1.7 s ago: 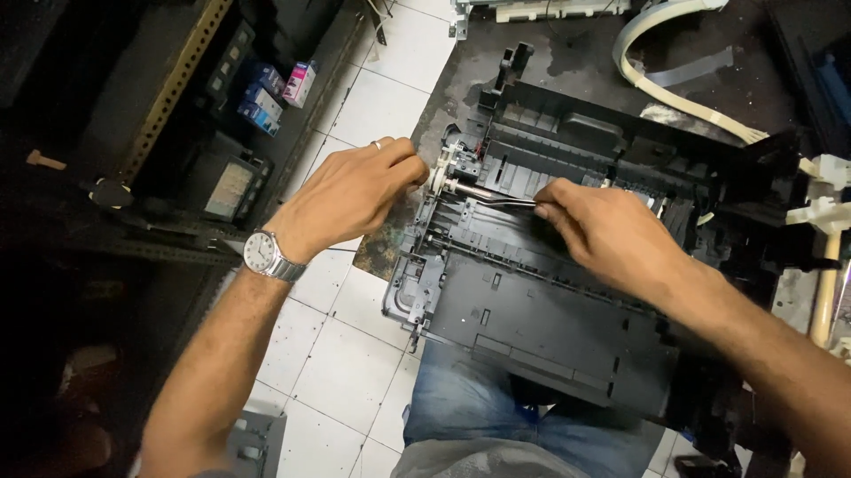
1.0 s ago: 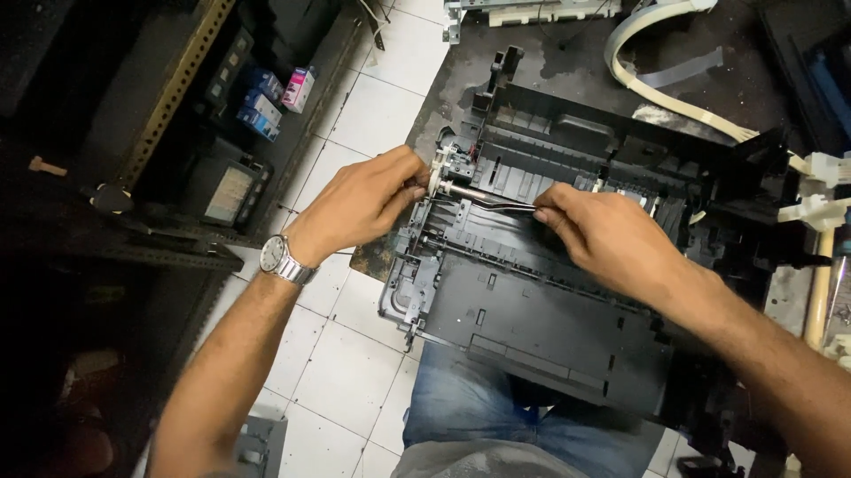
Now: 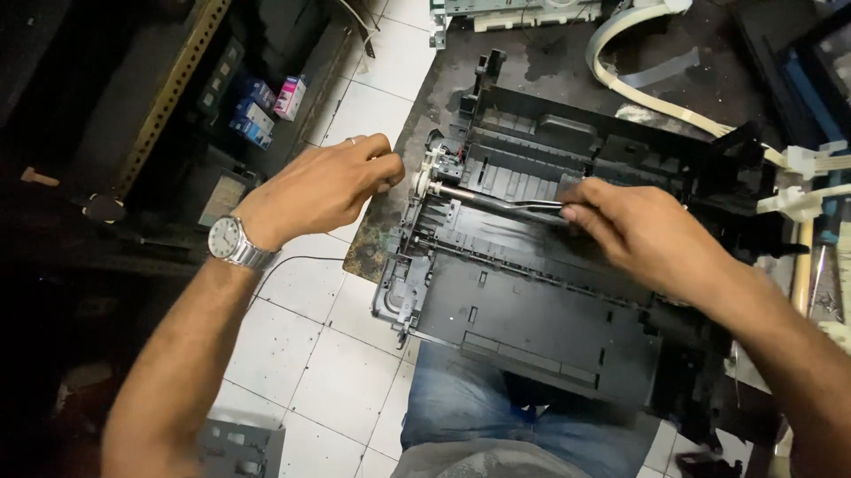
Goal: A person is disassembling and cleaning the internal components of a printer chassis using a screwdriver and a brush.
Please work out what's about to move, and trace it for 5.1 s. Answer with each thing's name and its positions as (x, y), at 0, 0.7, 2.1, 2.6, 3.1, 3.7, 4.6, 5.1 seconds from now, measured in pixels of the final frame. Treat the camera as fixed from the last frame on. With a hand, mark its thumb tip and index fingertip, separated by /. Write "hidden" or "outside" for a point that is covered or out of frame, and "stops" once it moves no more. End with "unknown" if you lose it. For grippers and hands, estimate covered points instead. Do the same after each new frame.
metal tweezers: (535, 206) (775, 378) outside outside (797, 358) (773, 347) (745, 359) (746, 362)
left hand: (377, 182)/(382, 184) (494, 308)/(501, 288) (489, 369)/(484, 389) (506, 395)/(505, 398) (495, 389)/(495, 380) (387, 334)/(380, 329) (363, 322)/(365, 309) (323, 288)/(315, 275)
right hand: (572, 217)/(574, 209) (786, 406)/(774, 373) outside outside (804, 383)/(789, 377) (780, 371)/(781, 377) (738, 363)/(762, 375) (801, 409)/(788, 428)

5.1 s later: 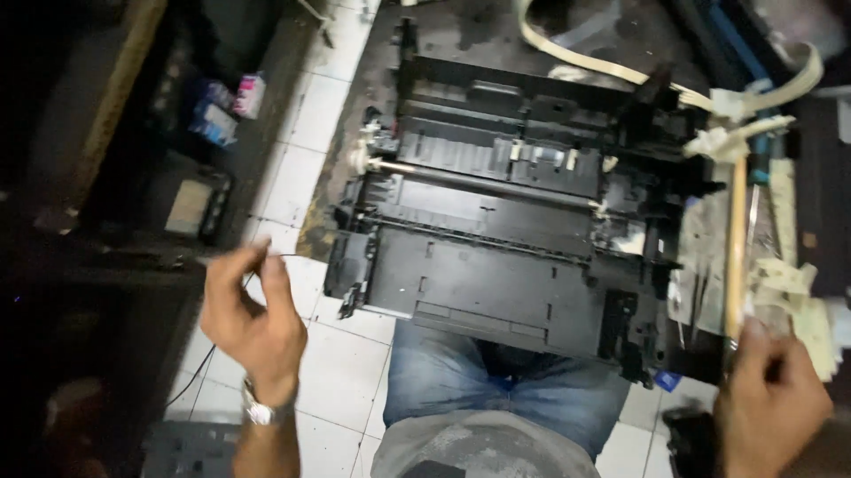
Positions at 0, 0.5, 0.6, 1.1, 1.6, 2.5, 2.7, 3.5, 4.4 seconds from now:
black printer chassis: (499, 212) (493, 213) (496, 206) (487, 199) (478, 195) (452, 200) (447, 199) (454, 198) (466, 193)
long black-handled screwdriver: hidden hidden hidden hidden hidden (669, 256) (716, 290) (738, 257) (708, 245)
small white plastic lever: (674, 281) (674, 281) (674, 281) (674, 281) (674, 281) (674, 281) (674, 281) (674, 281) (654, 256)
left hand: (276, 255)/(265, 240) (435, 96)/(473, 17) (461, 83)/(506, 11) (509, 75)/(494, 75) (485, 63)/(475, 58) (436, 75)/(419, 78) (435, 71)/(422, 75) (437, 76)/(425, 76) (436, 72)/(442, 57)
right hand: (755, 331)/(747, 353) (632, 396)/(650, 392) (612, 399)/(617, 399) (557, 365)/(526, 348) (562, 362)/(542, 342) (644, 316)/(671, 310) (678, 340)/(705, 334) (688, 291)/(710, 279) (661, 258)/(673, 253)

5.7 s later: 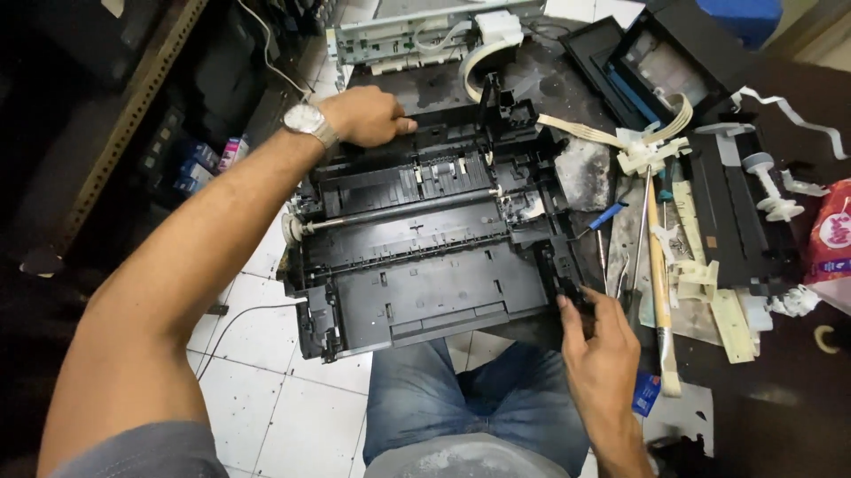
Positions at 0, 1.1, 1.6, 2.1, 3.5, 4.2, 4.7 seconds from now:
black printer chassis: (425, 228) (424, 216) (393, 201) (406, 196) (405, 209) stops
long black-handled screwdriver: (638, 252) (638, 252) (638, 252) (638, 252) (552, 383) (521, 398) (521, 396)
left hand: (412, 126)/(393, 130) (327, 242)/(331, 257) (337, 255)/(334, 269) (344, 239)/(346, 255) (487, 372)/(494, 352) (470, 339)/(482, 331) (464, 355)/(464, 351)

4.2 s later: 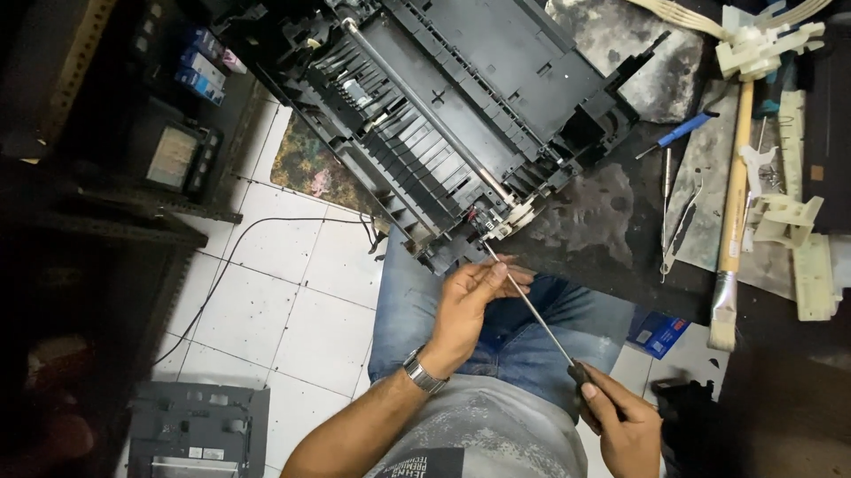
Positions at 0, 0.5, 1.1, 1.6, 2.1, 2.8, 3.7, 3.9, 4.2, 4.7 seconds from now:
long black-handled screwdriver: (548, 332) (548, 331) (559, 335) (555, 334) (555, 337) (553, 338) (562, 327) stops
left hand: (500, 269)/(514, 261) (492, 286)/(491, 281) (497, 269)/(477, 233) (499, 273)/(477, 241) (498, 273)/(479, 241) (498, 272)/(477, 241) (500, 271)/(476, 236) (503, 270)/(481, 238) (504, 273)/(480, 238) (506, 281)/(476, 236)
right hand: (589, 391)/(583, 372) (601, 388)/(577, 365) (607, 395)/(589, 370) (606, 396)/(588, 371) (605, 395)/(585, 370) (606, 386)/(578, 376) (594, 387)/(607, 360) (610, 378)/(591, 391) (589, 381)/(611, 377) (570, 376)/(588, 347)

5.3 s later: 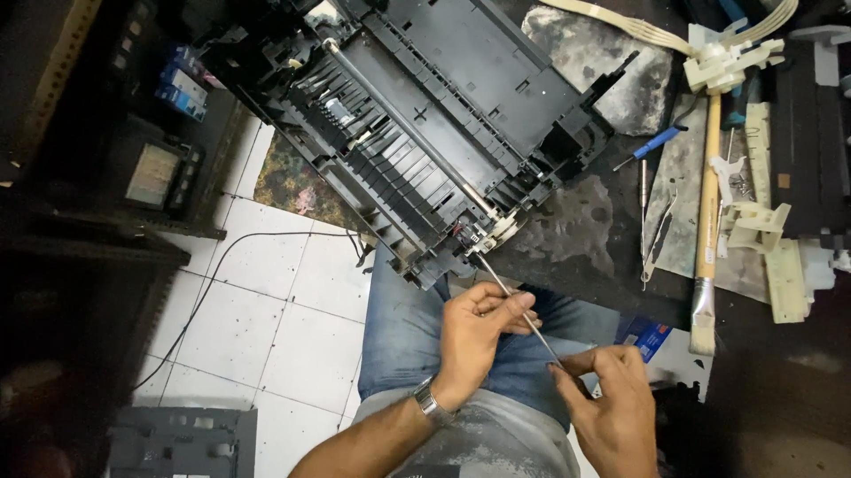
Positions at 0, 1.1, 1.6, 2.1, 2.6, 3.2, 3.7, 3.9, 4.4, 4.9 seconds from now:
long black-handled screwdriver: (544, 343) (551, 340) (551, 338) (547, 334) (549, 330) (542, 331) (541, 331) (553, 340) (701, 413) (769, 451)
left hand: (524, 302)/(522, 298) (510, 289)/(532, 274) (510, 286)/(536, 273) (520, 285)/(527, 282) (515, 281)/(526, 269) (498, 278)/(524, 266) (503, 283)/(522, 263) (489, 275)/(516, 264) (625, 301)/(628, 287) (754, 206)/(746, 204)
right hand: (553, 379)/(564, 374) (557, 354)/(553, 351) (543, 343)/(549, 346) (533, 335)/(552, 337) (537, 331)/(546, 326) (537, 332)/(534, 318) (538, 334)/(535, 320) (545, 343)/(543, 331) (679, 379)/(678, 362) (748, 410)/(739, 397)

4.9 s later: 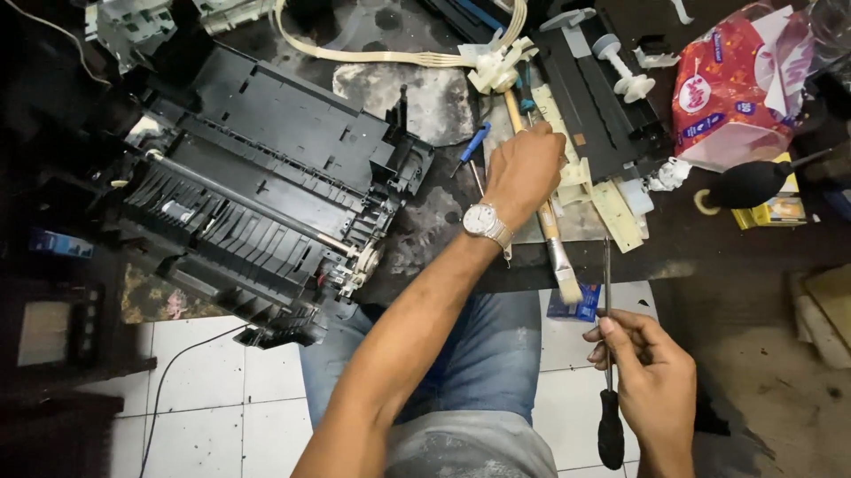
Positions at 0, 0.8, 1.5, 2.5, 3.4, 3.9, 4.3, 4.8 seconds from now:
long black-handled screwdriver: (608, 358) (440, 223) (385, 196) stops
left hand: (556, 161)/(552, 161) (416, 363)/(404, 373) (347, 311)/(338, 298) (339, 303)/(333, 281) (337, 303)/(332, 283) (335, 311)/(333, 284) stops
right hand: (608, 329)/(602, 321) (449, 192)/(461, 164) (405, 224)/(411, 214) (350, 291)/(349, 279) stops

